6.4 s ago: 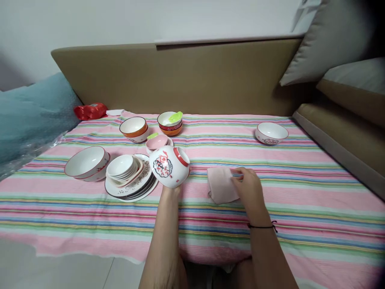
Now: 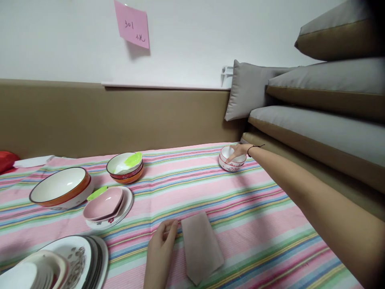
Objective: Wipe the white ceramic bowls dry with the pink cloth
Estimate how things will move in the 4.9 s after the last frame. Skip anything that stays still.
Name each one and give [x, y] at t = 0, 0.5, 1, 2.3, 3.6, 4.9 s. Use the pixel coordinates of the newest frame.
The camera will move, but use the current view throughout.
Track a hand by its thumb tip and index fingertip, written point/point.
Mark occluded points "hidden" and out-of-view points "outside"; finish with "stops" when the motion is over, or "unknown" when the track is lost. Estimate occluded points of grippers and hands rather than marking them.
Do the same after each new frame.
pink cloth: [201, 246] [201, 246] [201, 246] [201, 246] [201, 245] [194, 253]
white ceramic bowl with red floral pattern: outside outside outside outside [148, 247] [172, 243]
left hand: [178, 220]/[178, 223] [174, 220]/[175, 223] [163, 231]/[169, 232] [133, 245]/[148, 244] [130, 251]/[142, 229] [143, 239]/[156, 218]

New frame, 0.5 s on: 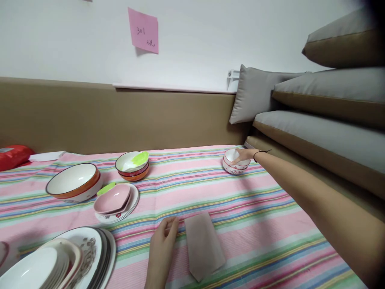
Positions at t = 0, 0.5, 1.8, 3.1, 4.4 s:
pink cloth: [204, 245] [204, 245] [204, 245] [204, 244] [198, 250]
white ceramic bowl with red floral pattern: hidden outside outside [153, 243] [177, 240]
left hand: [179, 218]/[179, 221] [168, 228]/[173, 229] [141, 239]/[155, 239] [137, 245]/[148, 225] [152, 233]/[162, 214]

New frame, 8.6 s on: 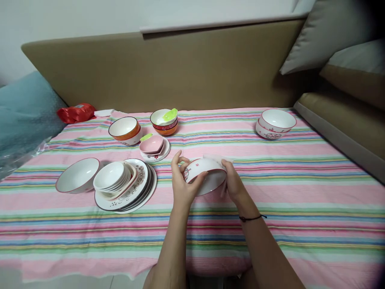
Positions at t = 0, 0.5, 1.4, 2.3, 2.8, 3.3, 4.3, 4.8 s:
pink cloth: [221, 171] [216, 163] [212, 163] [215, 164] [228, 161] [232, 174] [202, 168] [206, 164]
white ceramic bowl with red floral pattern: [205, 176] [207, 180] [207, 176] [208, 173] [214, 176] [209, 165] [195, 176] [196, 175]
left hand: [207, 172]/[182, 150] [209, 171]/[191, 151] [197, 175]/[198, 164] [197, 176]/[199, 159] [197, 176]/[200, 176] [217, 183]/[216, 174] [176, 160]/[191, 170] [175, 158]/[194, 170]
right hand: [221, 158]/[208, 161] [218, 160]/[209, 164] [214, 165]/[204, 159] [217, 165]/[206, 158] [231, 161]/[218, 156] [239, 158]/[225, 161] [198, 173]/[191, 157] [203, 169]/[198, 153]

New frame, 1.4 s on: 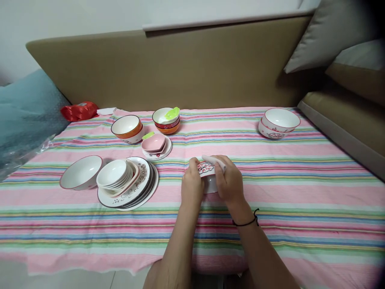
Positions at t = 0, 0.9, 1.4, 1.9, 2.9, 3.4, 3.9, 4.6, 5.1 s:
pink cloth: [214, 162] [217, 162] [230, 160] [233, 173] [204, 167] [208, 162] [208, 171] [215, 159] [215, 159]
white ceramic bowl with red floral pattern: [209, 174] [209, 172] [215, 175] [210, 164] [197, 174] [198, 173] [198, 172] [204, 171] [204, 171]
left hand: [198, 174]/[200, 163] [199, 175]/[201, 158] [198, 175]/[201, 175] [218, 182]/[217, 173] [177, 158]/[193, 169] [177, 156]/[195, 168] [178, 156]/[188, 151] [197, 164]/[190, 152] [198, 165]/[193, 154]
right hand: [216, 164]/[206, 157] [219, 163]/[207, 156] [233, 160]/[220, 155] [241, 158]/[226, 160] [200, 172]/[192, 156] [205, 167]/[200, 151] [202, 178]/[194, 163] [214, 162]/[208, 148] [214, 161]/[209, 148]

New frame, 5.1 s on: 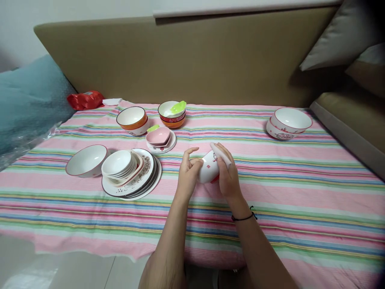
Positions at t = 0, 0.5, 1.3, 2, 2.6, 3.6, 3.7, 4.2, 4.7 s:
pink cloth: [221, 156] [220, 156] [221, 155] [221, 156] [223, 157] [217, 163] [219, 163] [222, 164] [219, 164]
left hand: [203, 161]/[199, 149] [203, 161]/[199, 150] [204, 161]/[208, 161] [208, 162]/[209, 158] [211, 164]/[212, 159] [209, 161]/[209, 162] [208, 162]/[210, 162] [209, 162]/[211, 162] [213, 165]/[213, 159]
right hand: [220, 157]/[215, 144] [220, 158]/[215, 144] [220, 158]/[215, 143] [217, 158]/[217, 143] [218, 157]/[218, 144] [216, 162]/[205, 155] [219, 161]/[207, 155] [221, 161]/[207, 159] [215, 163]/[210, 151]

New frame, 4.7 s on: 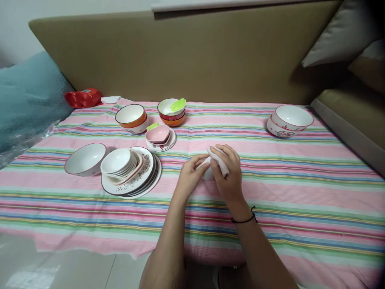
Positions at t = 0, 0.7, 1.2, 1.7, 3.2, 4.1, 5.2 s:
pink cloth: [219, 162] [220, 167] [217, 166] [213, 166] [215, 154] [217, 169] [215, 179]
white ceramic bowl with red floral pattern: [210, 169] [209, 168] [208, 166] [208, 167] [205, 167] [209, 187] [204, 188]
left hand: [213, 163]/[213, 157] [210, 161]/[211, 162] [209, 162]/[214, 158] [206, 163]/[211, 158] [209, 172]/[211, 169] [215, 194]/[217, 181] [199, 193]/[199, 183]
right hand: [215, 161]/[210, 149] [217, 164]/[211, 156] [214, 162]/[209, 157] [208, 163]/[203, 159] [214, 156]/[205, 144] [212, 167]/[207, 163] [201, 178]/[195, 168]

